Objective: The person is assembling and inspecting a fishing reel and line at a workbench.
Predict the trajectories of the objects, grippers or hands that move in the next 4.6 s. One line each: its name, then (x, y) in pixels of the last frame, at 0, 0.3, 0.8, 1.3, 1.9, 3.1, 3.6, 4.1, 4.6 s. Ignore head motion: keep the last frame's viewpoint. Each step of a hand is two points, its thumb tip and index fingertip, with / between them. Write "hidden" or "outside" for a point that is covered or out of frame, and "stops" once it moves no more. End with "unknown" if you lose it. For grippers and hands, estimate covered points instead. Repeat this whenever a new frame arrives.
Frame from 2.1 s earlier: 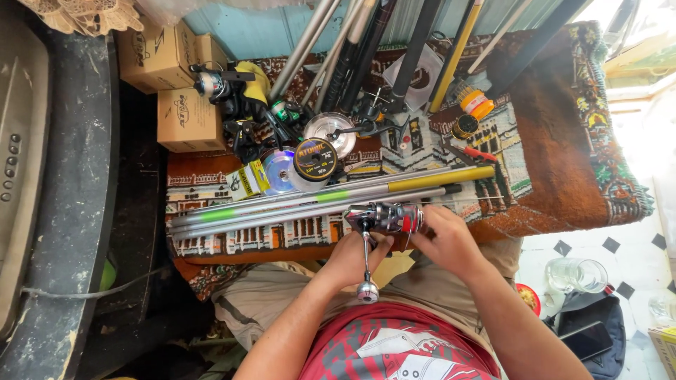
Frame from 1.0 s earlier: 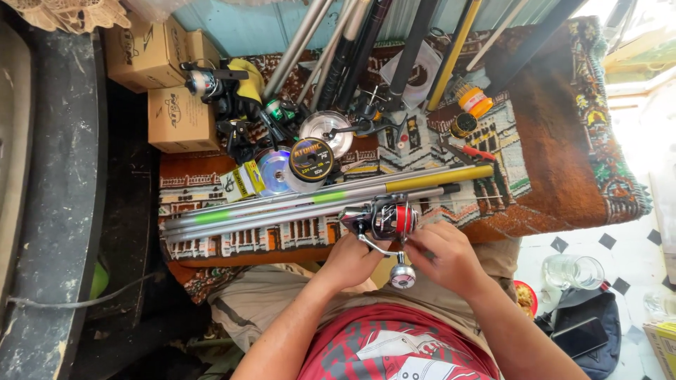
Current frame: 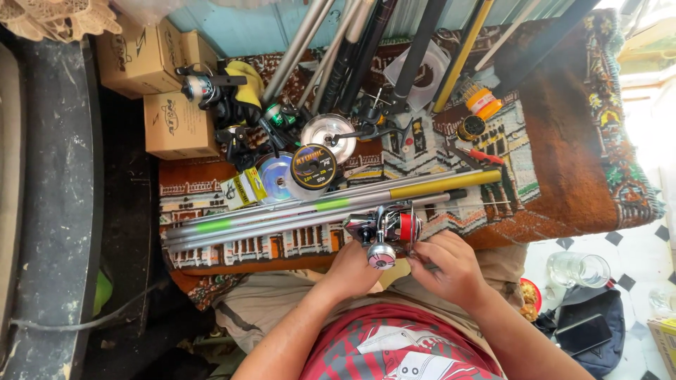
silver and black spinning reel with red spool: (382, 226) (386, 224) (387, 221) (381, 216) (380, 210) (384, 214) (387, 217) (380, 212) (383, 213)
left hand: (386, 255)/(376, 266) (393, 250)/(383, 267) (391, 251)/(375, 269) (393, 245)/(388, 260) (390, 237)/(389, 254) (392, 241)/(387, 249) (390, 245)/(383, 259) (388, 234)/(391, 252) (386, 236)/(379, 262)
right hand: (407, 255)/(412, 251) (418, 214)/(424, 207) (420, 215)/(412, 200) (400, 241)/(414, 243) (403, 222)/(409, 216) (414, 230)/(419, 230) (417, 217)/(419, 202) (399, 238)/(407, 234) (422, 190)/(414, 186)

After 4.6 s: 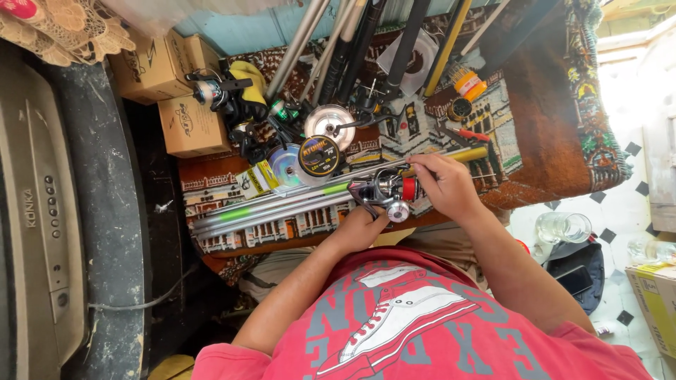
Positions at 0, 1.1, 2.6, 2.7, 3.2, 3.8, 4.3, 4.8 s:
right hand: (415, 166)/(408, 162) (403, 192)/(410, 184) (414, 172)/(406, 168) (412, 190)/(408, 172) (407, 196)/(411, 197) (401, 212)/(407, 198) (407, 175)/(408, 166) (399, 208)/(406, 205)

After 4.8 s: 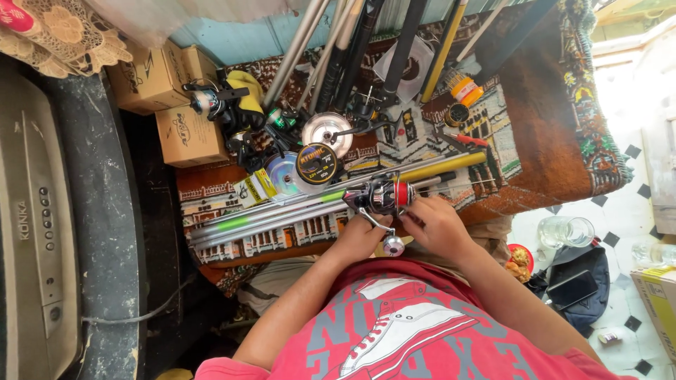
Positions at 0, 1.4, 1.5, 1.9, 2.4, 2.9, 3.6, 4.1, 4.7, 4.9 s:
silver and black spinning reel with red spool: (378, 196) (384, 206) (383, 206) stops
left hand: (387, 218)/(389, 233) (391, 217)/(378, 248) (392, 221)/(376, 249) (392, 221)/(391, 237) (394, 223)/(377, 248) (393, 219)/(379, 248) (391, 221)/(381, 246) (389, 222)/(384, 247) (387, 224)/(390, 235) (388, 221)/(385, 242)
right hand: (398, 215)/(404, 212) (415, 185)/(412, 182) (413, 184)/(407, 181) (400, 226)/(406, 220) (410, 182)/(407, 179) (403, 228)/(410, 222) (399, 223)/(411, 219) (410, 192)/(414, 190) (400, 228)/(406, 223) (408, 217)/(416, 210)

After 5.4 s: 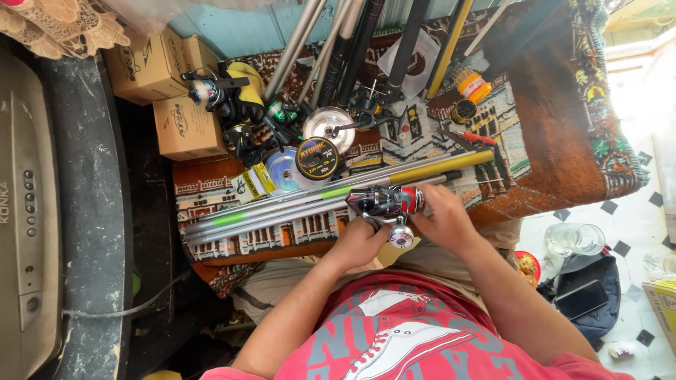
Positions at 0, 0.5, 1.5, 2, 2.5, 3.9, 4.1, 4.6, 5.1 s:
left hand: (390, 216)/(377, 245) (392, 214)/(376, 246) (395, 222)/(387, 240) (395, 219)/(379, 248) (394, 211)/(384, 245) (392, 222)/(387, 241) (394, 223)/(386, 242) (392, 219)/(389, 237) (390, 220)/(388, 242)
right hand: (410, 205)/(412, 195) (414, 206)/(415, 196) (414, 210)/(420, 213) (424, 185)/(409, 180) (410, 220)/(416, 217) (418, 197)/(419, 188) (423, 178)/(412, 174) (401, 226)/(405, 220) (415, 178)/(409, 176)

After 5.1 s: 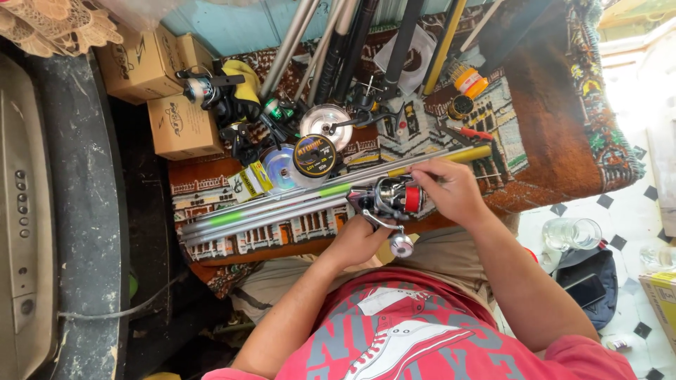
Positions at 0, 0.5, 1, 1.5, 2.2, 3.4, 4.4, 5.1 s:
right hand: (414, 174)/(408, 172) (402, 220)/(404, 215) (418, 177)/(413, 172) (403, 219)/(408, 211) (405, 205)/(406, 203) (411, 208)/(419, 195) (410, 205)/(414, 196) (404, 215)/(409, 211)

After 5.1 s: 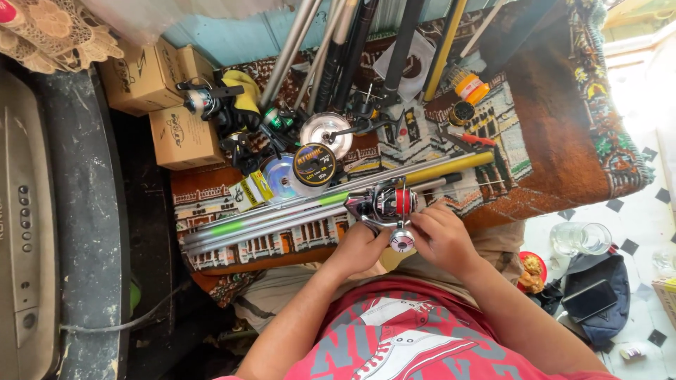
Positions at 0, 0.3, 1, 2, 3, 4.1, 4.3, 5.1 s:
left hand: (391, 220)/(385, 246) (391, 219)/(383, 249) (392, 222)/(381, 251) (390, 225)/(386, 248) (398, 225)/(377, 258) (389, 224)/(391, 239) stops
right hand: (404, 224)/(409, 219) (414, 214)/(418, 202) (402, 226)/(410, 223) (412, 213)/(411, 212) (422, 182)/(421, 185) (416, 200)/(415, 201) (410, 174)/(412, 178) (403, 199)/(408, 202)

